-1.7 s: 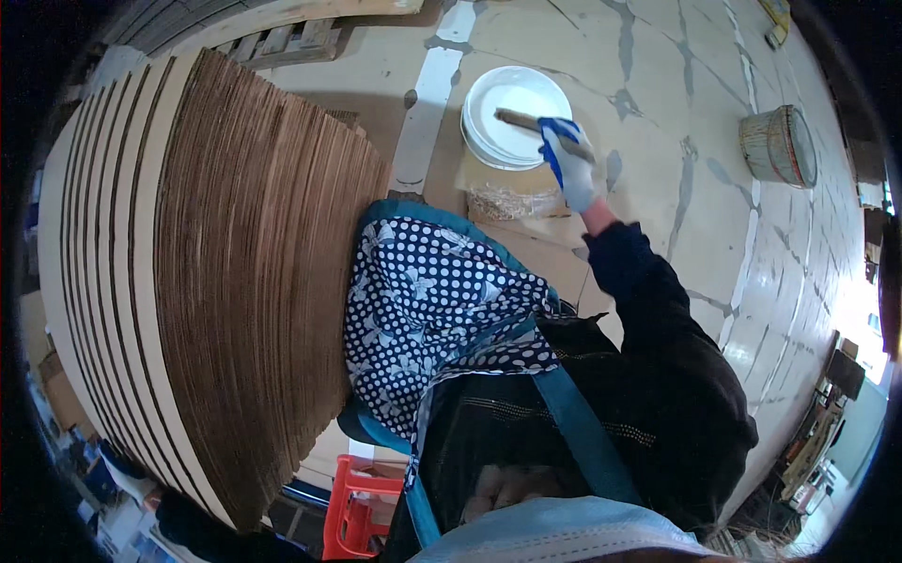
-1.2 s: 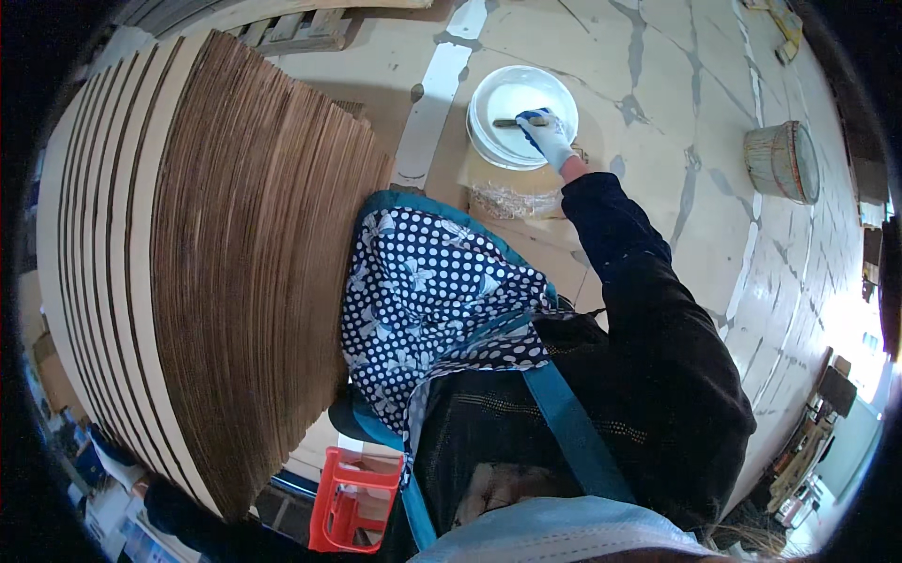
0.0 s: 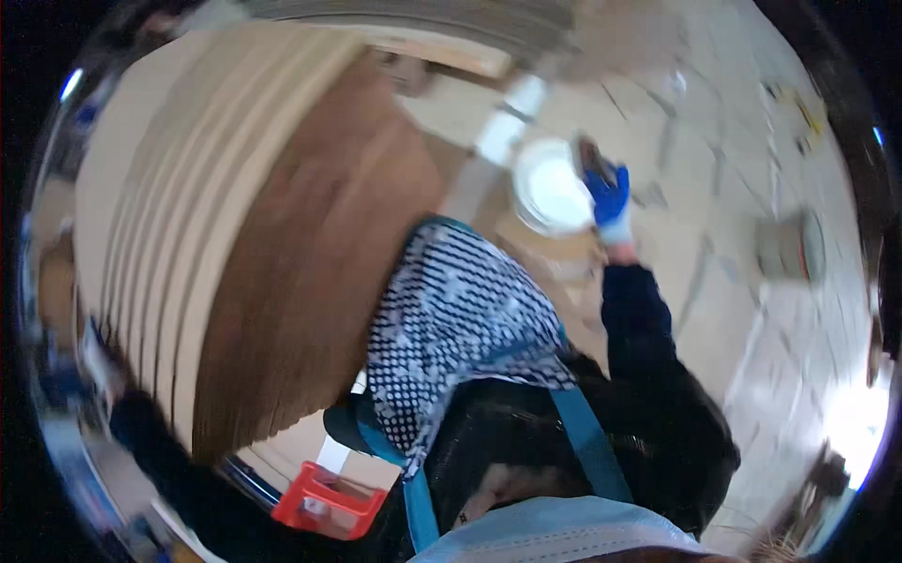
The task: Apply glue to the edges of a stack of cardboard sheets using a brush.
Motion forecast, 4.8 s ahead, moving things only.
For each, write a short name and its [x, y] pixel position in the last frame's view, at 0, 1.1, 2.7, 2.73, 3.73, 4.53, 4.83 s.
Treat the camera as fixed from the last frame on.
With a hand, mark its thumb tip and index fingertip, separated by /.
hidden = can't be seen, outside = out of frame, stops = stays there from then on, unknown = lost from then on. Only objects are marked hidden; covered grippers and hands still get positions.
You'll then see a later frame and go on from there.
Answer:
wide wooden-handled glue brush: [595, 163] [74, 286] [79, 230] [74, 228] [100, 240] [84, 285] [131, 330]
left hand: [86, 344]/[87, 334] [99, 331]/[92, 316] stops
right hand: [596, 170]/[583, 161] [62, 293]/[59, 258] [64, 248]/[73, 214] [62, 247]/[70, 212] [80, 251]/[90, 231] [70, 299]/[72, 271] [122, 345]/[119, 315]

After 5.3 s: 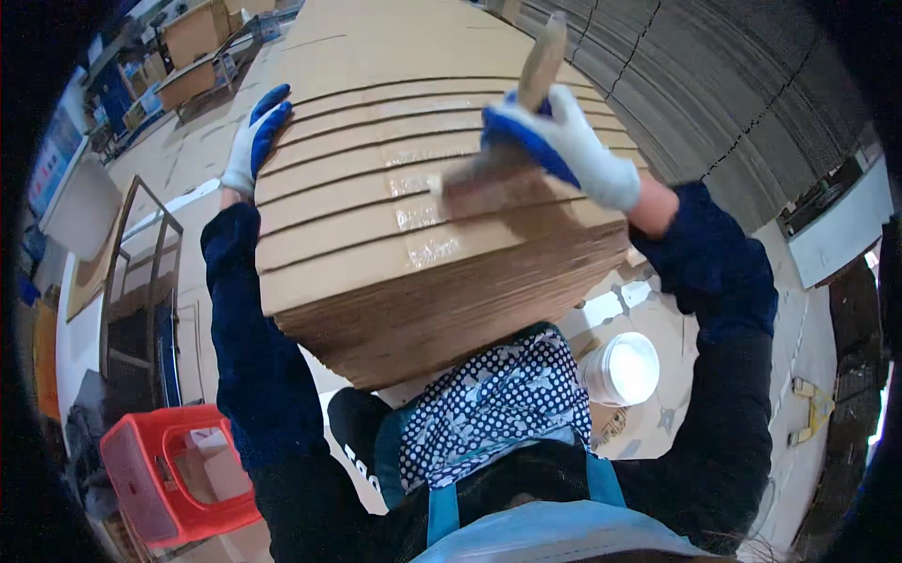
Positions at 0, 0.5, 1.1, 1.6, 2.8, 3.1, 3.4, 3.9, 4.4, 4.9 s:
wide wooden-handled glue brush: [513, 146] [484, 41] [458, 56] [521, 35] [567, 60] [506, 44] [526, 55] [579, 146] [540, 58] [584, 86]
right hand: [497, 115]/[494, 118] [472, 25]/[487, 27] [445, 37]/[461, 38] [516, 15]/[522, 19] [570, 56]/[552, 45] [507, 37]/[505, 38] [512, 29]/[515, 35] [572, 111]/[559, 110] [535, 33]/[537, 37] [584, 61]/[574, 68]

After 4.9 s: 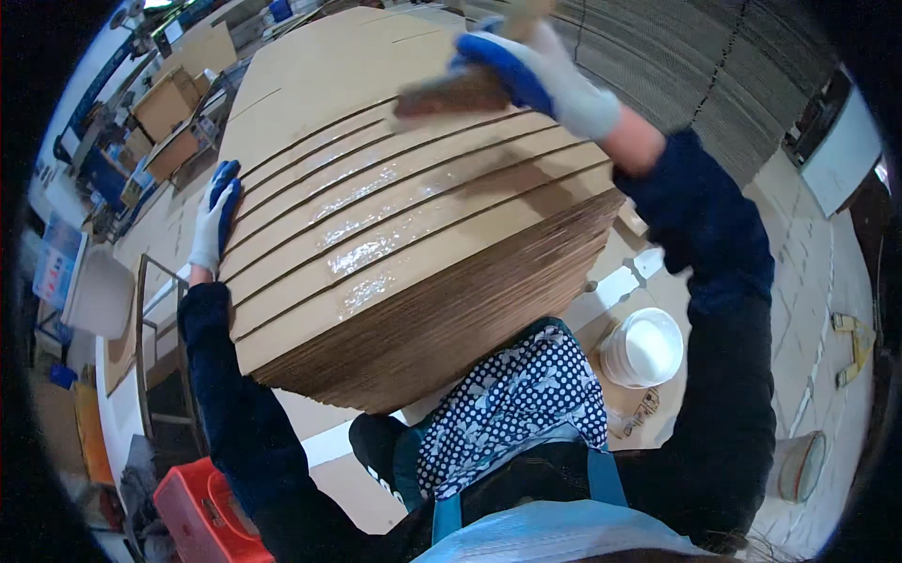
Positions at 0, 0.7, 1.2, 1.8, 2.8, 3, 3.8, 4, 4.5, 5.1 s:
wide wooden-handled glue brush: [476, 76] [337, 79] [339, 108] [415, 259] [490, 245] [448, 272] [555, 202] [617, 250] [557, 151] [424, 60]
left hand: [230, 184]/[233, 165] [239, 181]/[242, 162] [243, 184]/[242, 166] [251, 172]/[234, 160] unknown
right hand: [462, 51]/[463, 60] [320, 74]/[321, 68] [300, 90]/[322, 81] [380, 237]/[395, 213] [481, 255]/[489, 247] [458, 259]/[464, 248] [556, 178]/[541, 175] [644, 242]/[623, 222] [567, 118]/[554, 126] [425, 54]/[432, 52]

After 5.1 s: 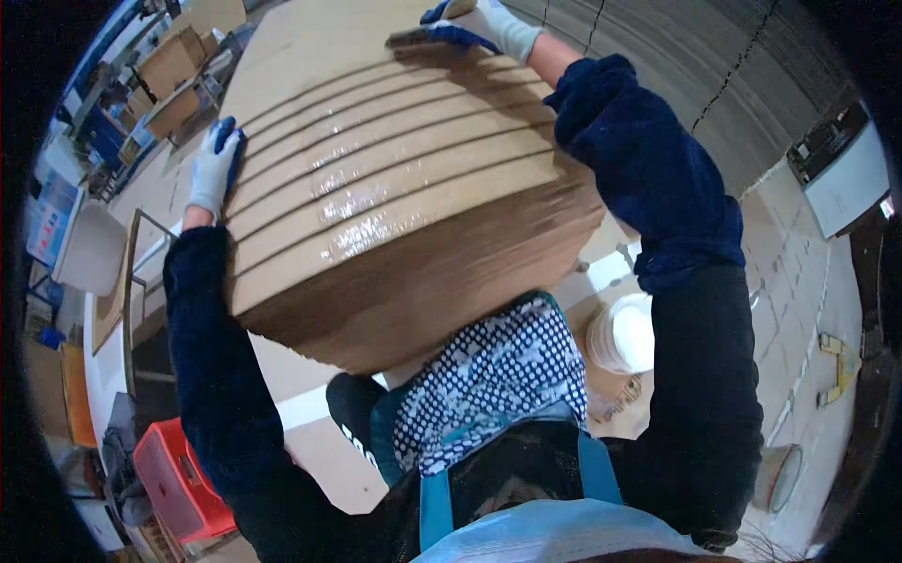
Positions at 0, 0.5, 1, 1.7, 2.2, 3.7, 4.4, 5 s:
wide wooden-handled glue brush: [430, 28] [557, 208] [481, 170] [452, 317] [635, 362] hidden hidden hidden
left hand: [237, 134]/[232, 120] [233, 135]/[228, 121] [236, 133]/[228, 120] [239, 133]/[232, 120] [211, 145]/[208, 125] [222, 310]/[232, 288] [195, 289]/[201, 286] [207, 260]/[208, 276]
right hand: [432, 23]/[439, 22] [567, 193]/[561, 181] [489, 200]/[483, 184] [469, 315]/[454, 296] [649, 349]/[645, 349] [600, 125]/[609, 136] [635, 109]/[616, 116] [607, 111]/[623, 125]

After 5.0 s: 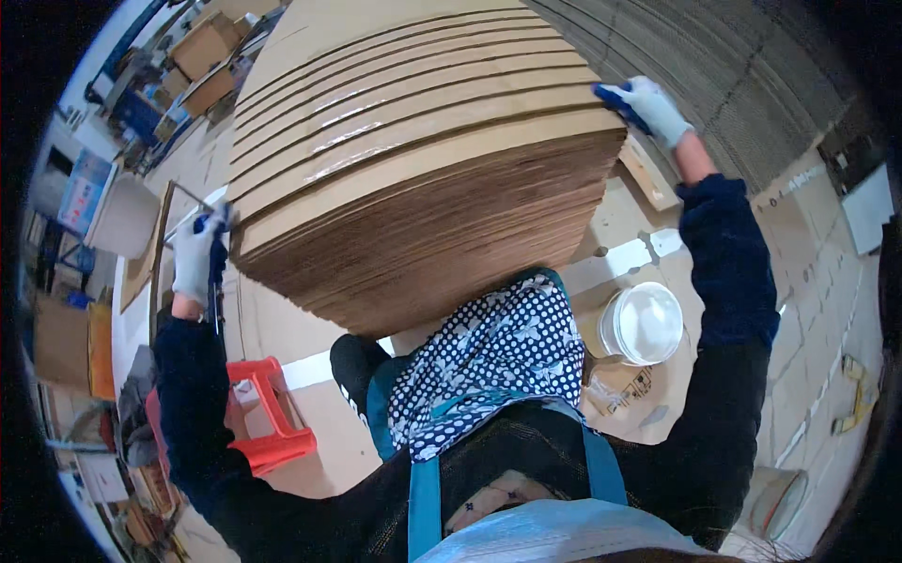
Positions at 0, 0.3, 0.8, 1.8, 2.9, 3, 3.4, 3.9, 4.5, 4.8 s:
fanned bunch of cardboard sheets: [366, 38] [358, 39] [379, 27] [389, 24] [358, 31] [362, 27] [375, 28] [354, 44] [346, 35] [370, 33]
left hand: [223, 214]/[223, 228] [239, 240]/[246, 254] [205, 233]/[218, 233] [236, 193]/[240, 200] [204, 243]/[223, 222] [204, 246]/[221, 226] [236, 231]/[236, 239] [212, 243]/[213, 243] [217, 245]/[227, 241] [243, 224]/[247, 232]
right hand: [615, 84]/[634, 100] [608, 105]/[630, 119] [620, 87]/[608, 93] [569, 60]/[579, 77] [607, 78]/[627, 107] [614, 73]/[622, 104] [596, 89]/[603, 101] [629, 86]/[643, 92] [616, 86]/[608, 82] [596, 93]/[607, 103]

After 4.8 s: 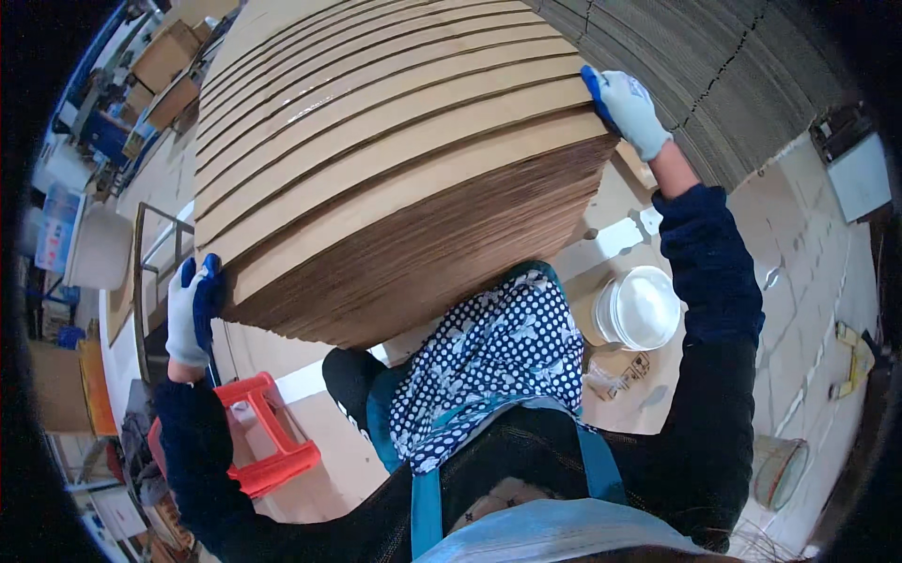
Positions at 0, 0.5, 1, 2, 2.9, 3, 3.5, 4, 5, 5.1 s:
fanned bunch of cardboard sheets: [324, 25] [331, 13] [296, 33] [267, 48] [260, 44] stops
left hand: [207, 261]/[213, 268] [188, 228]/[199, 221] [226, 212]/[232, 220] [192, 242]/[150, 251] [231, 239]/[202, 220] [232, 240]/[204, 220] [233, 237]/[207, 217] [236, 236]/[208, 217] stops
right hand: [586, 75]/[597, 85] [594, 39]/[603, 53] [581, 65]/[580, 53] [604, 43]/[611, 49] [598, 41]/[603, 56] [600, 43]/[608, 59] stops

